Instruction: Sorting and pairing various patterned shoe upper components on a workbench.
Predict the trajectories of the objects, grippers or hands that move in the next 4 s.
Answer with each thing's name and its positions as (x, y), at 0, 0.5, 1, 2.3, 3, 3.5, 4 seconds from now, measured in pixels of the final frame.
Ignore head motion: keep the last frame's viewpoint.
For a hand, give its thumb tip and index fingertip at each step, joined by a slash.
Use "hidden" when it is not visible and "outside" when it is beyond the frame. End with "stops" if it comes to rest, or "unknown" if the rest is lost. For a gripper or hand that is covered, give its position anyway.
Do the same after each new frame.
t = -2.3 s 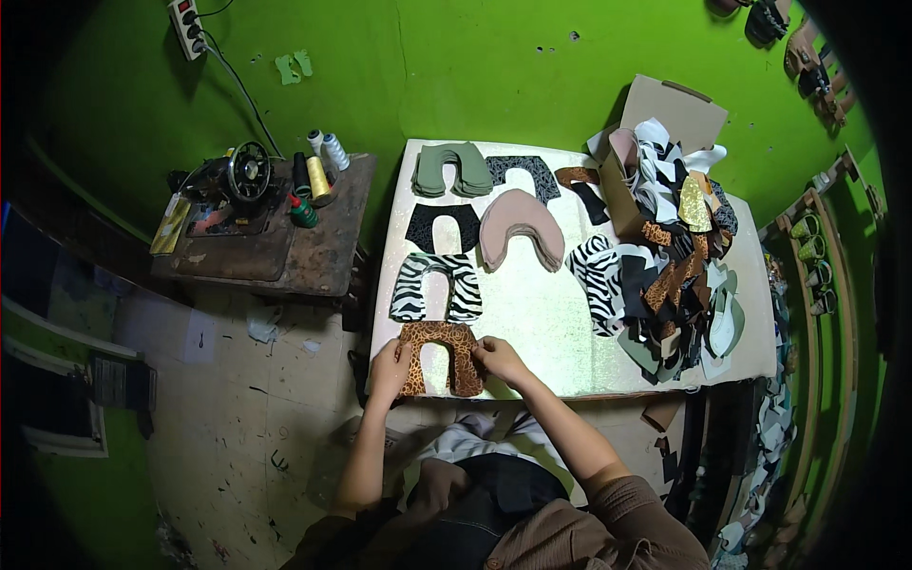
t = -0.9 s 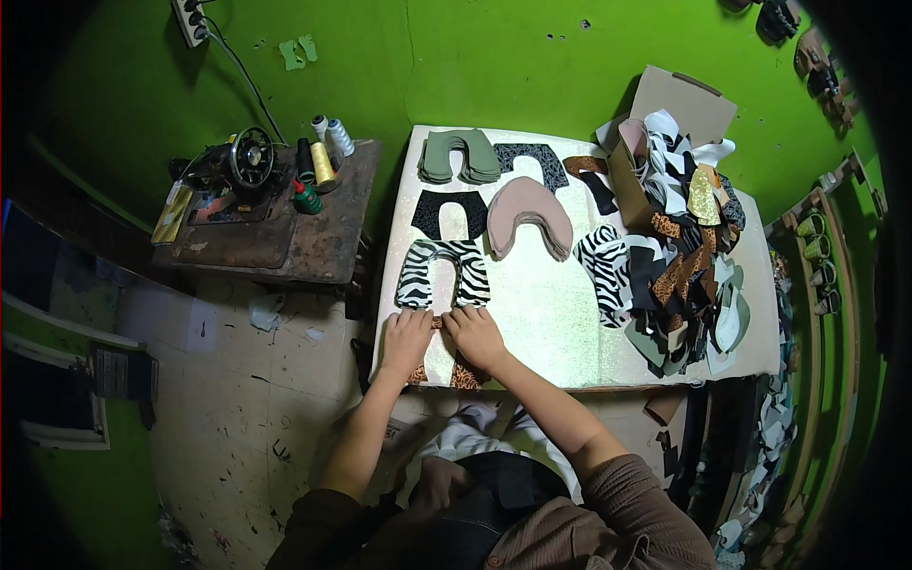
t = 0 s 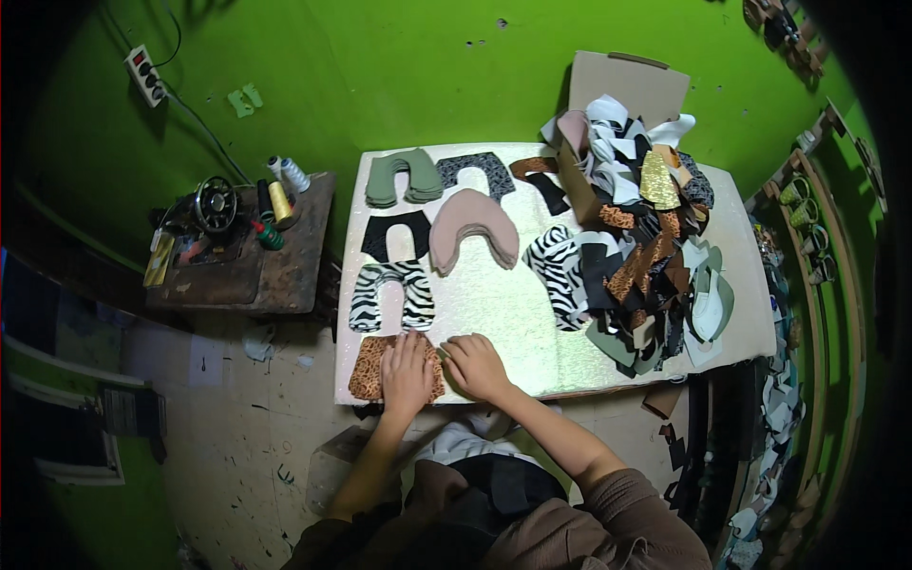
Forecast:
leopard-print shoe upper: (650, 252) (657, 253) (664, 253) (626, 213) (610, 234) (648, 233) (637, 238)
leopard-print shoe upper: (626, 278) hidden hidden (614, 282) (638, 244) (647, 214) (630, 230)
left hand: (430, 361)/(420, 339) (585, 292)/(580, 284) (646, 267)/(632, 249) (594, 211)/(591, 195) (584, 222)/(576, 210) (637, 247)/(621, 222) (627, 247)/(618, 228)
right hand: (449, 363)/(446, 344) (627, 270)/(621, 243) (670, 254)/(667, 239) (627, 265)/(621, 255) (649, 254)/(643, 237) (650, 230)/(648, 204) (647, 253)/(640, 239)

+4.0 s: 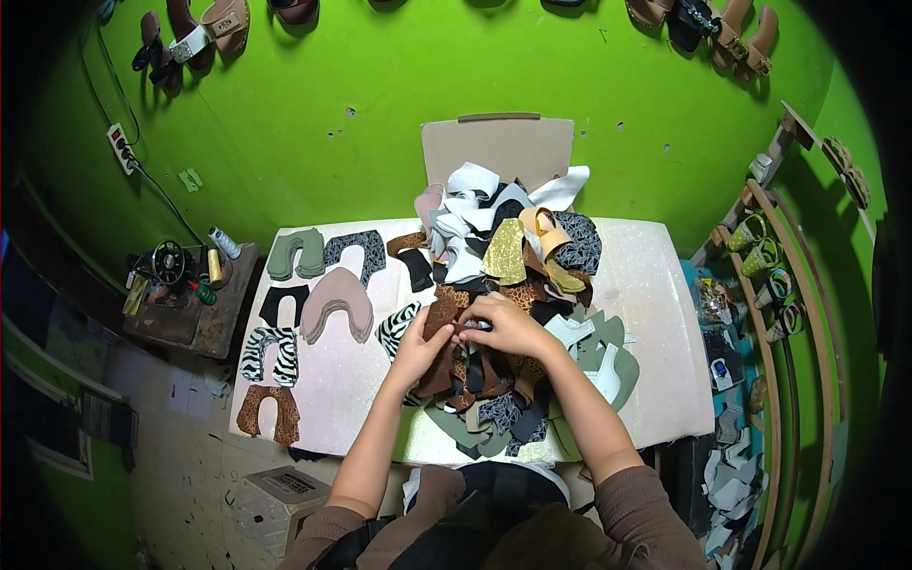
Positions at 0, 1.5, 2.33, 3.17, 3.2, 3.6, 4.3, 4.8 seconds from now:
leopard-print shoe upper: (440, 319) (436, 322) (352, 321) (278, 396) (279, 396) (281, 393) hidden hidden
leopard-print shoe upper: (456, 308) (448, 313) (367, 320) (283, 397) (283, 397) (282, 393) (271, 391) (271, 395)
left hand: (450, 326)/(448, 306) (441, 319)/(448, 323) (342, 330)/(348, 322) (269, 404)/(271, 398) (269, 405)/(271, 399) (269, 401)/(267, 390) (274, 406)/(267, 383) (282, 407)/(279, 389)
right hand: (467, 332)/(465, 318) (470, 328)/(454, 303) (395, 346)/(387, 327) (303, 420)/(303, 409) (303, 421)/(305, 409) (310, 419)/(318, 407) (295, 419)/(293, 393) (286, 404)/(285, 393)

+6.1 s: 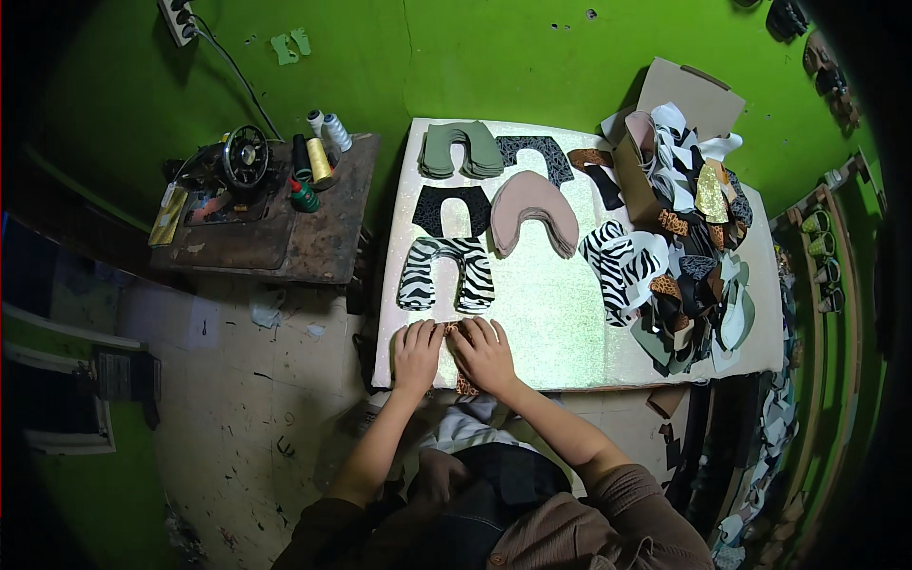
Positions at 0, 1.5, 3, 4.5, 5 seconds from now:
leopard-print upper with brown backing: (665, 286) (665, 286) (696, 255) (663, 247) (674, 229)
leopard-print upper with brown backing: hidden hidden hidden (682, 317) (721, 281)
left hand: (437, 343)/(438, 324) (624, 296)/(628, 282) (671, 256)/(688, 227) (665, 248)/(657, 254) (661, 229)/(657, 232)
right hand: (459, 350)/(458, 328) (641, 303)/(641, 303) (694, 278)/(686, 268) (695, 313)/(691, 294) (717, 257)/(713, 251)

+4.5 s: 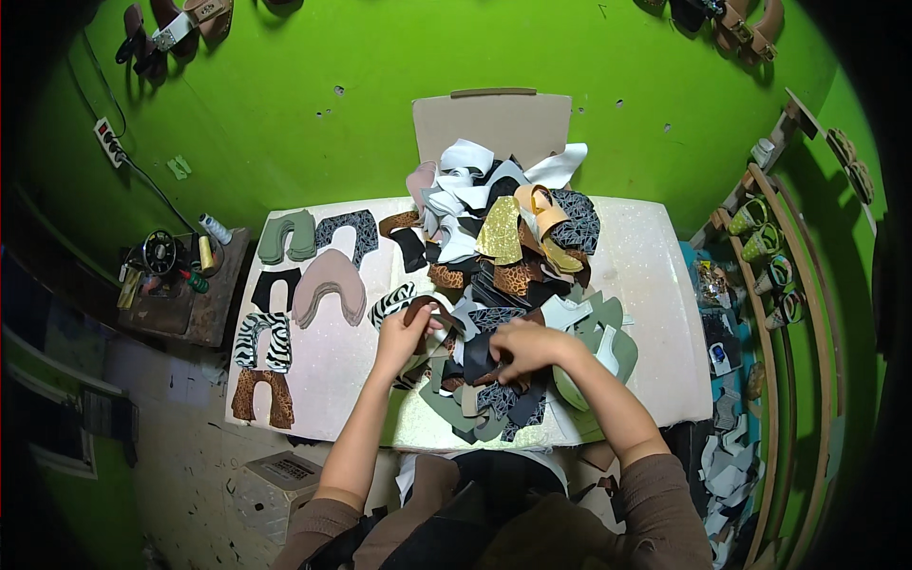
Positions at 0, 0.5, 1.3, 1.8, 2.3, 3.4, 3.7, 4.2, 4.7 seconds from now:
leopard-print upper with brown backing: (422, 305) (432, 283) (435, 295) (433, 310) (417, 309) (279, 379) (280, 377) hidden hidden
leopard-print upper with brown backing: (484, 378) (509, 334) (464, 366) (455, 305) (441, 314) (285, 380) (280, 377) (265, 378) (264, 380)
left hand: (430, 306)/(437, 312) (415, 287)/(429, 289) (428, 293)/(444, 296) (433, 306)/(453, 312) unknown
right hand: (503, 373)/(500, 351) (493, 307)/(493, 300) (456, 353)/(446, 348) (458, 301)/(458, 295) (439, 313)/(431, 302) (305, 393)/(310, 388) (306, 386)/(312, 377) (289, 393)/(284, 374) (285, 391)/(278, 371)

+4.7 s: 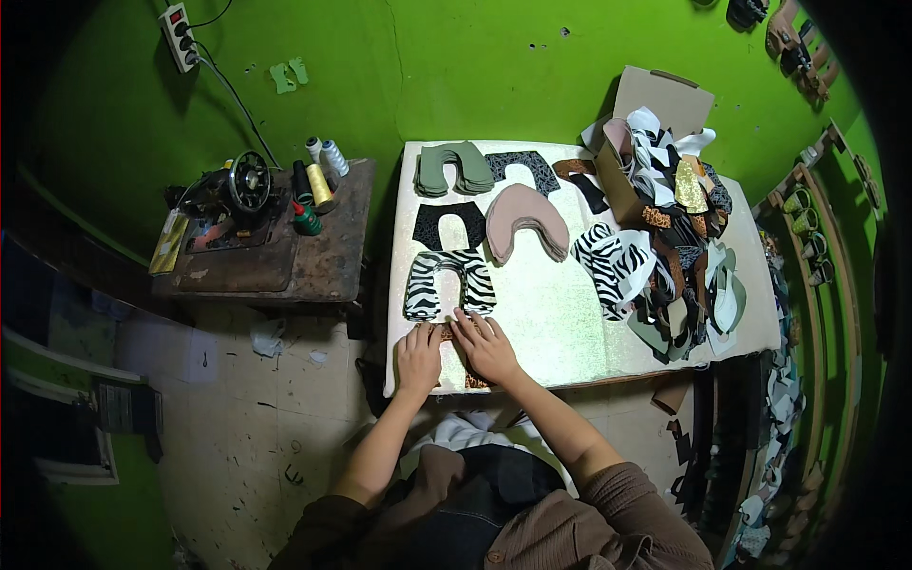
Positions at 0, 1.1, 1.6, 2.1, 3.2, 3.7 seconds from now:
zebra-print shoe upper: (606, 286) (606, 286) (611, 283) (616, 280) (559, 283) (557, 295)
left hand: (437, 344)/(438, 327) (449, 357)/(442, 330) (559, 313)/(558, 300) (603, 276)/(583, 253) (529, 300)/(522, 291) (531, 316)/(526, 291)
right hand: (465, 346)/(456, 323) (460, 360)/(455, 331) (594, 292)/(591, 280) (653, 258)/(648, 251) (575, 285)/(571, 273) (592, 282)/(592, 266)

